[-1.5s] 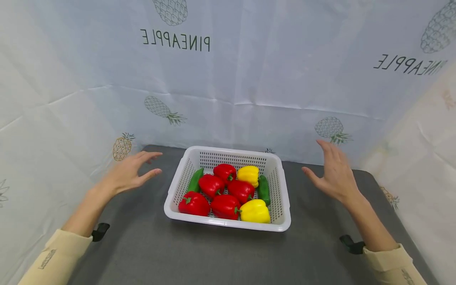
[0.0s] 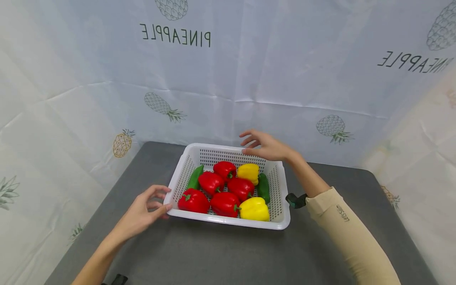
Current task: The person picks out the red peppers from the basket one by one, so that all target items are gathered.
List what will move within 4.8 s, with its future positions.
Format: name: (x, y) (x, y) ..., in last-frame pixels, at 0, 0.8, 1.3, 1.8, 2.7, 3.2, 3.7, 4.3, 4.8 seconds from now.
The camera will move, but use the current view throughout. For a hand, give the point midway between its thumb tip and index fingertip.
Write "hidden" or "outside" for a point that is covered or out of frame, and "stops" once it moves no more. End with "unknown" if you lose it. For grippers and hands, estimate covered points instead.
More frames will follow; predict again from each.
right hand: (240, 146) (225, 163) (222, 167) (221, 168) (221, 171) (221, 171) (221, 171) (221, 172) (221, 166)

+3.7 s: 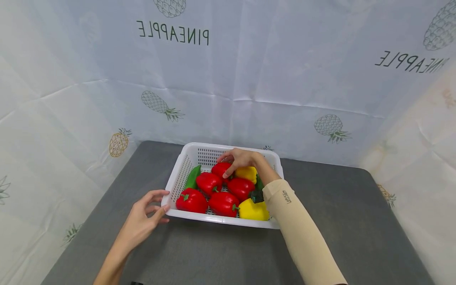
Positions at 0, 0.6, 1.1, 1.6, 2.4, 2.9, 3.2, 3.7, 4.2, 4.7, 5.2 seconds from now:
red bell pepper: (222, 171) (222, 171) (222, 167) (230, 156) (252, 147) (269, 146) (281, 145) (292, 145) (297, 145) (299, 144) (302, 148)
right hand: (219, 171) (219, 171) (220, 165) (228, 155) (252, 145) (270, 145) (281, 144) (295, 143) (306, 137) (307, 138) (305, 142)

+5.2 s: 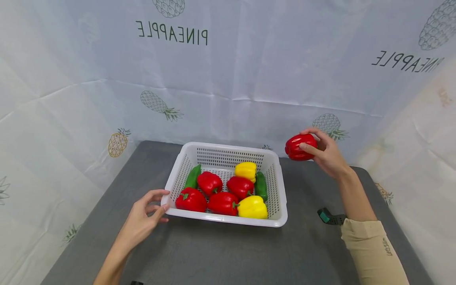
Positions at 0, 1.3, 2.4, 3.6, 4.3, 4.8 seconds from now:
red bell pepper: (301, 146) (311, 154) (313, 170) (309, 172) stops
right hand: (304, 141) (312, 148) (313, 165) stops

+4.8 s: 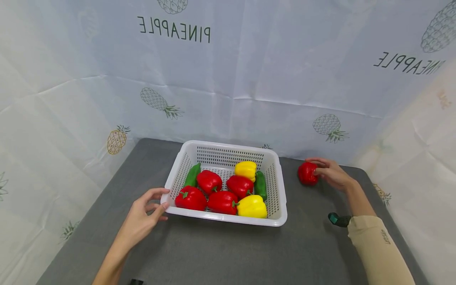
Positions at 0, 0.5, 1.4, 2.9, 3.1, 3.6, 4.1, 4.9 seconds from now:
right hand: (311, 166) (315, 159) (284, 146) (219, 159) (215, 162) (210, 171) (205, 179) (207, 177)

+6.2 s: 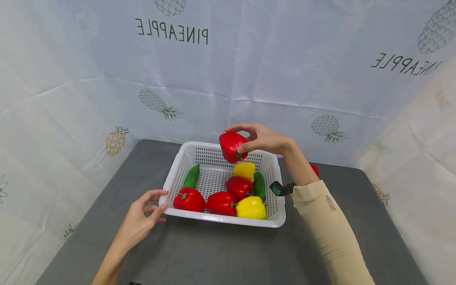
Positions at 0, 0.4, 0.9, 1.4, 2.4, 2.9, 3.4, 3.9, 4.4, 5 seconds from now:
red bell pepper: (234, 147) (246, 142) (262, 141) (278, 143) (294, 148) (292, 149) (299, 150) (308, 152) (313, 156) (315, 159)
right hand: (232, 142) (245, 138) (263, 138) (279, 141) (299, 142) (301, 142) (306, 143) (313, 142) (316, 146) (314, 153)

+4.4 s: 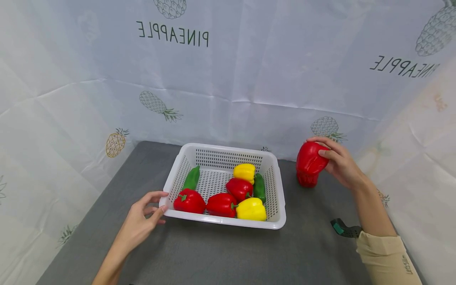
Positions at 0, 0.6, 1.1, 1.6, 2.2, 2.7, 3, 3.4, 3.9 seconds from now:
red bell pepper: (313, 158) (315, 161) (319, 162) (328, 164) (336, 167) (334, 172) (332, 175) (331, 178) (331, 179)
right hand: (315, 148) (314, 154) (318, 156) (328, 159) (335, 163) (333, 167) (331, 170) (329, 173) (332, 173)

